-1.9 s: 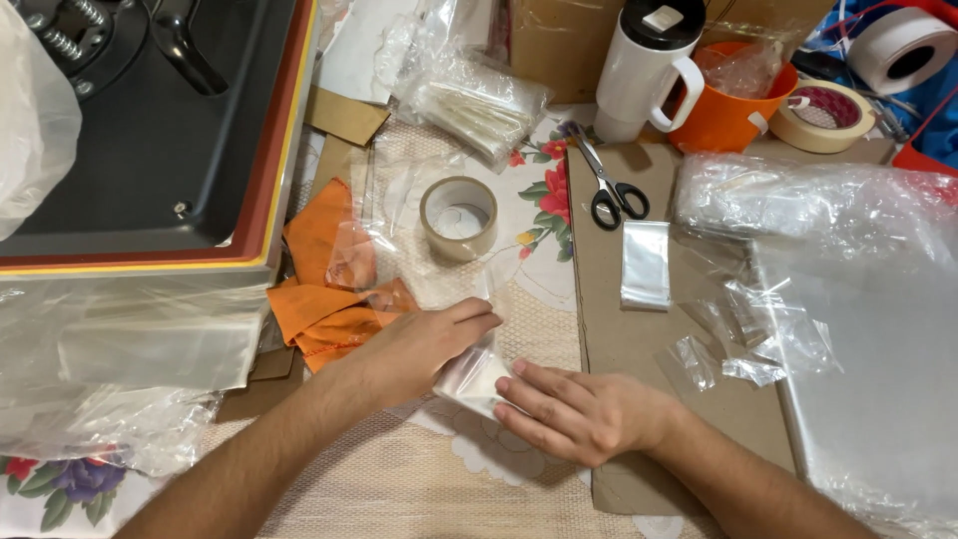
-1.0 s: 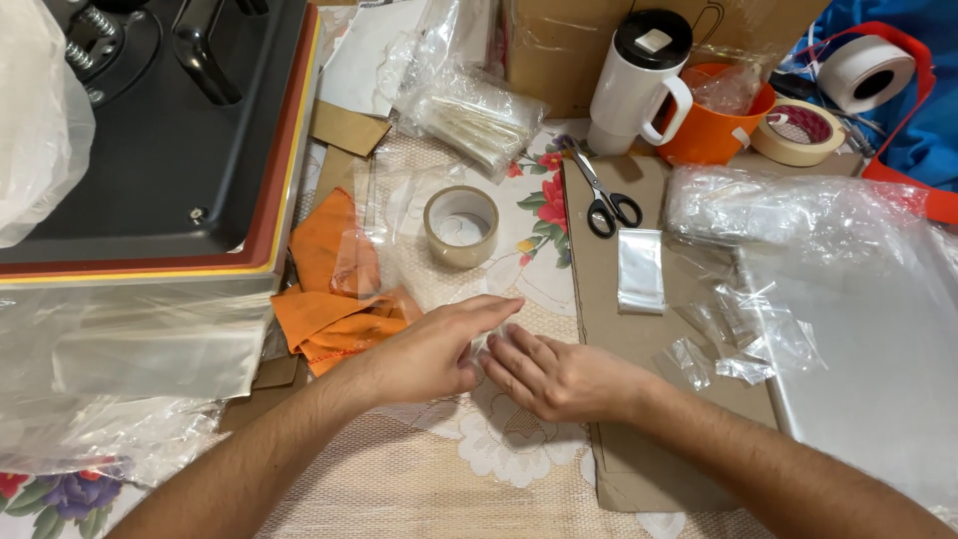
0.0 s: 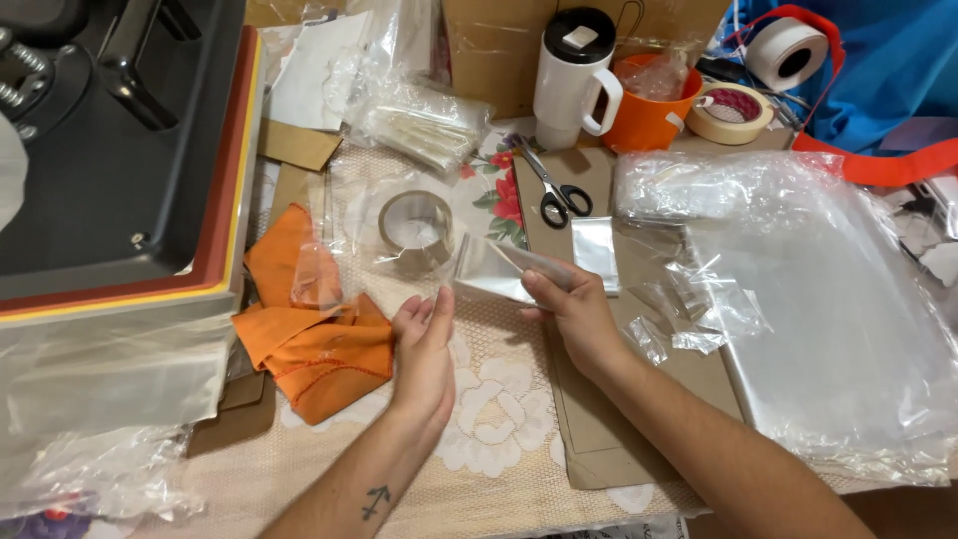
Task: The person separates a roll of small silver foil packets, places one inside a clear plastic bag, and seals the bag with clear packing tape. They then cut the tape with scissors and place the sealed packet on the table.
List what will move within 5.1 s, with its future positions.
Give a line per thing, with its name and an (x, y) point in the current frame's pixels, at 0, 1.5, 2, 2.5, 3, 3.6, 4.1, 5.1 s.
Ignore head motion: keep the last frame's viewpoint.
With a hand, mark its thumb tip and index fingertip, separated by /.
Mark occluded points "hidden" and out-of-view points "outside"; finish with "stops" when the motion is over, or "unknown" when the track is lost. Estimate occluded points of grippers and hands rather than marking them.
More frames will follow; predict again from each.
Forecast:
stack of small silver packets: (506, 271) (523, 282) (515, 278) (520, 286) (546, 241) (551, 232) (536, 243) (512, 274)
clear plastic bag: (472, 269) (500, 275) (507, 271) (510, 282) (543, 222) (553, 262) (539, 288) (522, 278)
left hand: (448, 287)/(414, 298) (516, 223)/(548, 195) (547, 243)/(547, 233) (600, 272)/(590, 267) (528, 246)/(437, 222) (558, 296)/(554, 304) (575, 369)/(565, 381) (503, 277)/(500, 251)
right hand: (511, 275)/(514, 255) (528, 278)/(527, 257) (532, 280)/(532, 259) (519, 287)/(518, 277) (564, 255)/(564, 237) (572, 259)/(577, 247) (555, 254)/(556, 243) (525, 289)/(521, 293)

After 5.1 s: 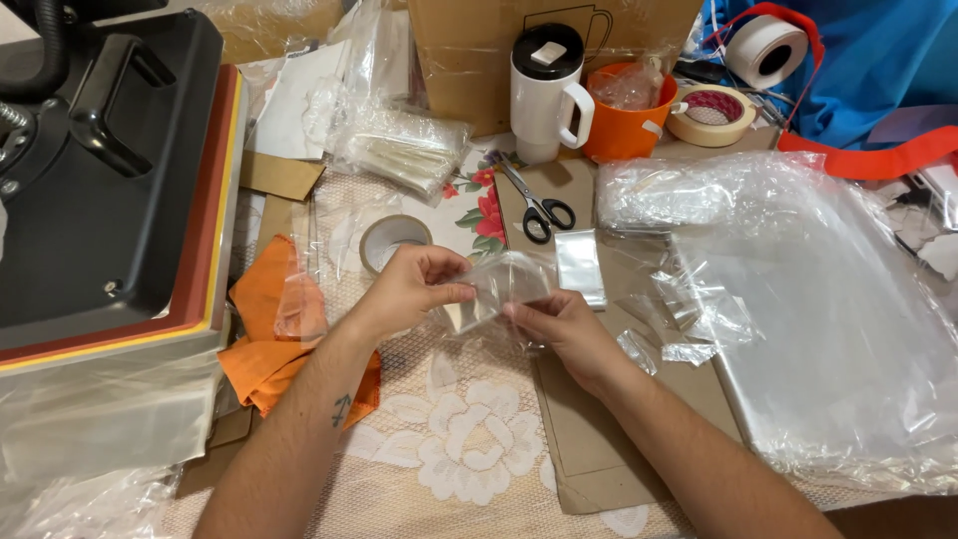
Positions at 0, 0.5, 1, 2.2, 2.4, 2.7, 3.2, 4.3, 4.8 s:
stack of small silver packets: (491, 296) (487, 314) (492, 324) (498, 274) (524, 256) (527, 259) (544, 249) (403, 304) (442, 291)
clear plastic bag: (501, 299) (488, 316) (487, 322) (520, 283) (551, 300) (553, 305) (566, 313) (388, 258) (399, 234)
left hand: (481, 300)/(478, 273) (508, 291)/(506, 252) (547, 286)/(552, 285) (602, 346)/(567, 325) (501, 332)/(427, 298) (543, 337)/(553, 325) (591, 420)/(586, 426) (384, 283)/(393, 259) (393, 287)/(390, 265)
right hand: (504, 311)/(503, 314) (499, 313)/(501, 329) (511, 332)/(527, 353) (556, 298)/(563, 298) (533, 261)/(531, 277) (536, 267)/(530, 276) (557, 256)/(551, 271) (487, 195)/(541, 64) (437, 207)/(426, 200)

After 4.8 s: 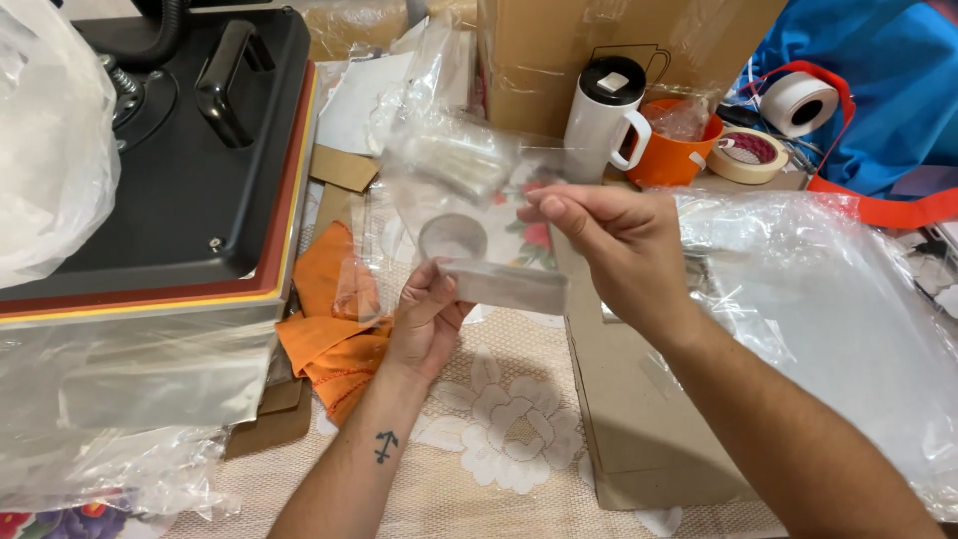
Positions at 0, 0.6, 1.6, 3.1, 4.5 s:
stack of small silver packets: (501, 284) (532, 289) (508, 406) stops
clear plastic bag: (479, 225) (507, 248) (502, 363) stops
roll of clear packing tape: (452, 247) (452, 247) (452, 247) (509, 271) (499, 292)
left hand: (451, 278)/(449, 258) (479, 294)/(487, 275) (392, 269)/(403, 242) (473, 280)/(469, 278) (492, 259)/(490, 262)
right hand: (543, 197)/(531, 190) (575, 211)/(556, 213) (500, 266)/(482, 253) (545, 304)/(528, 305) (490, 302)/(502, 313)

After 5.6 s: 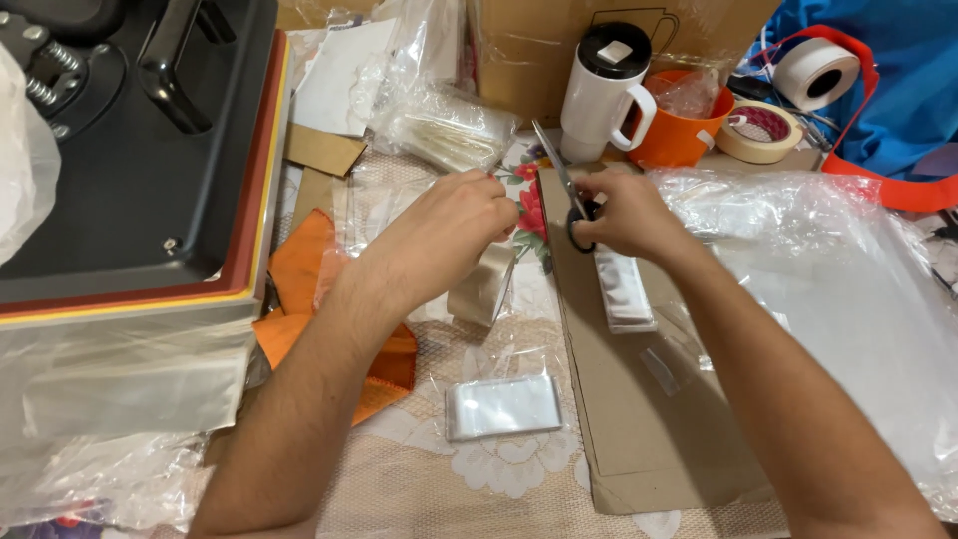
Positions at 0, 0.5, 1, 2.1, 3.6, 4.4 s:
roll of clear packing tape: (482, 284) (482, 286) (481, 285) (480, 295) (483, 309) (483, 306)
black-handled scissors: (573, 198) (599, 279) (561, 256) (554, 283) (547, 270) (551, 312)
left hand: (500, 236)/(493, 242) (506, 236)/(499, 239) (506, 230)/(496, 234) (558, 203)/(570, 190) (481, 279)/(484, 262) (476, 253)/(471, 252)
right hand: (582, 229)/(578, 195) (593, 344)/(604, 294) (544, 312)/(555, 273) (553, 348)/(564, 303) (572, 295)/(570, 276) (518, 338)/(542, 317)

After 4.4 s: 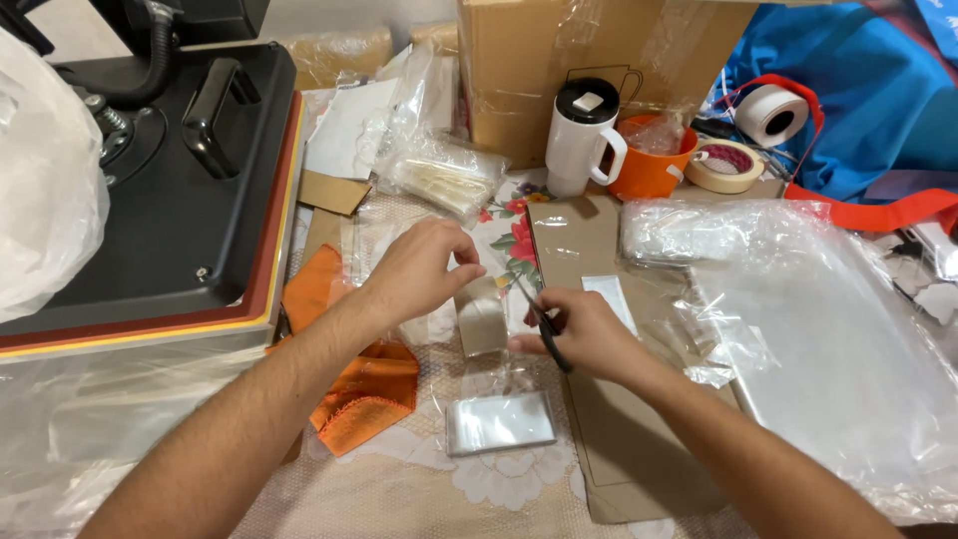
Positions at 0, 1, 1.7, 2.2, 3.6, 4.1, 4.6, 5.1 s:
black-handled scissors: (540, 316) (535, 272) (535, 274) (536, 274) (570, 267) (576, 295) stops
left hand: (474, 271)/(470, 271) (474, 265)/(473, 266) (474, 263)/(469, 264) (473, 262)/(468, 263) (474, 276)/(464, 211) stops
right hand: (515, 348)/(535, 328) (541, 323)/(534, 286) (544, 323)/(534, 287) (543, 320)/(534, 289) (573, 312)/(579, 273) (494, 280)/(503, 270) (489, 271)/(499, 270) (489, 267)/(486, 265)

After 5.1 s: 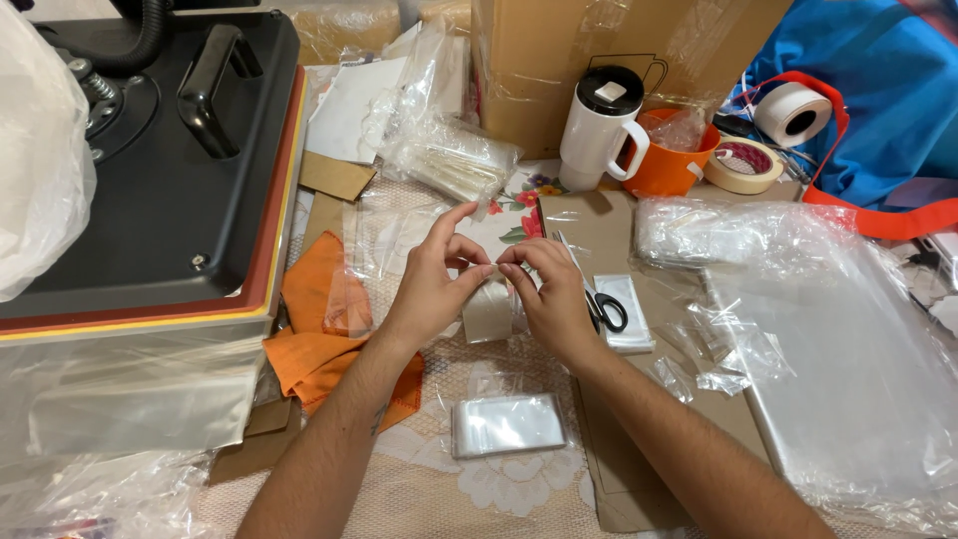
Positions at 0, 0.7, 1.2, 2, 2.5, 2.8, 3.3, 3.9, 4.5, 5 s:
stack of small silver packets: (509, 425) (509, 425) (509, 425) (509, 425) (509, 425) (509, 425) (509, 425) (513, 416) (523, 373) (514, 392)
clear plastic bag: (503, 386) (503, 386) (503, 386) (503, 386) (503, 386) (503, 386) (510, 366) (514, 362) (516, 332) (514, 341)
roll of clear packing tape: (488, 308) (489, 296) (585, 197) (597, 207) stops
small strip of clear tape: hidden (460, 193) (510, 217) (529, 265) (566, 268) (543, 288) (562, 259) (573, 231) (650, 163) (599, 181)
left hand: (488, 274)/(476, 204) (487, 264)/(455, 187) (472, 255)/(494, 221) (512, 272)/(527, 263) (465, 383)/(445, 334) (458, 381)/(447, 355) (451, 360)/(426, 310) (455, 347)/(407, 286) (495, 375)/(503, 339) (492, 371)/(496, 345)
right hand: (502, 263)/(499, 261) (477, 308)/(474, 303) (561, 222)/(574, 229) (533, 266)/(536, 255) (555, 359)/(573, 271) (541, 373)/(546, 291) (531, 338)/(563, 260) (531, 328)/(583, 238) (558, 289)/(653, 174) (541, 309)/(604, 183)

